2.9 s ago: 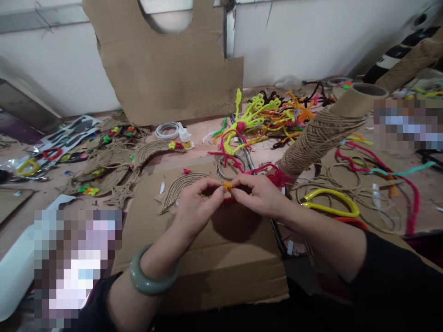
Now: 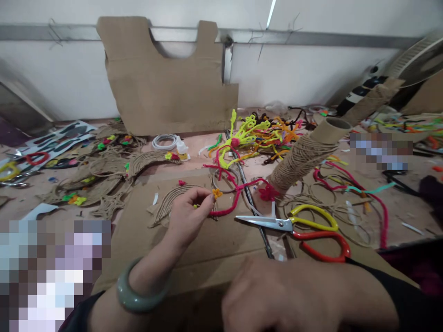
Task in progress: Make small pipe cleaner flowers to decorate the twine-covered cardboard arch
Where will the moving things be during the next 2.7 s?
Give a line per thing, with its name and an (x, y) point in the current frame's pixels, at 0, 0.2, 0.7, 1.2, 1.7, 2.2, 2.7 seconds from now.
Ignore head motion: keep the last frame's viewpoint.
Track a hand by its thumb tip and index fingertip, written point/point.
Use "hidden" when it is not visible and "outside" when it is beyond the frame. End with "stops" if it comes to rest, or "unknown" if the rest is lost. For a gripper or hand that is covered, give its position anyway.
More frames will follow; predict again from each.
small orange pipe cleaner flower: (217, 194) (217, 193) (218, 194) (217, 201) (221, 191) (215, 219) (207, 232)
left hand: (213, 196)/(213, 200) (213, 195)/(213, 198) (212, 193)/(212, 196) (182, 175)/(183, 175) (167, 172)/(158, 161) (179, 185)/(186, 185) (207, 196)/(211, 195)

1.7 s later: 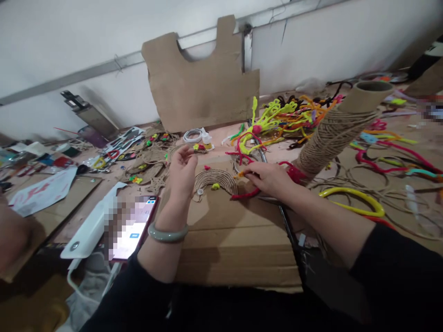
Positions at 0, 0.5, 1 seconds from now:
small orange pipe cleaner flower: (242, 174) (235, 198) (228, 208)
left hand: (195, 157)/(188, 149) (205, 170)/(211, 171) (228, 176)/(232, 177)
right hand: (246, 176)/(242, 176) (240, 197)/(236, 198) (240, 180)/(239, 182)

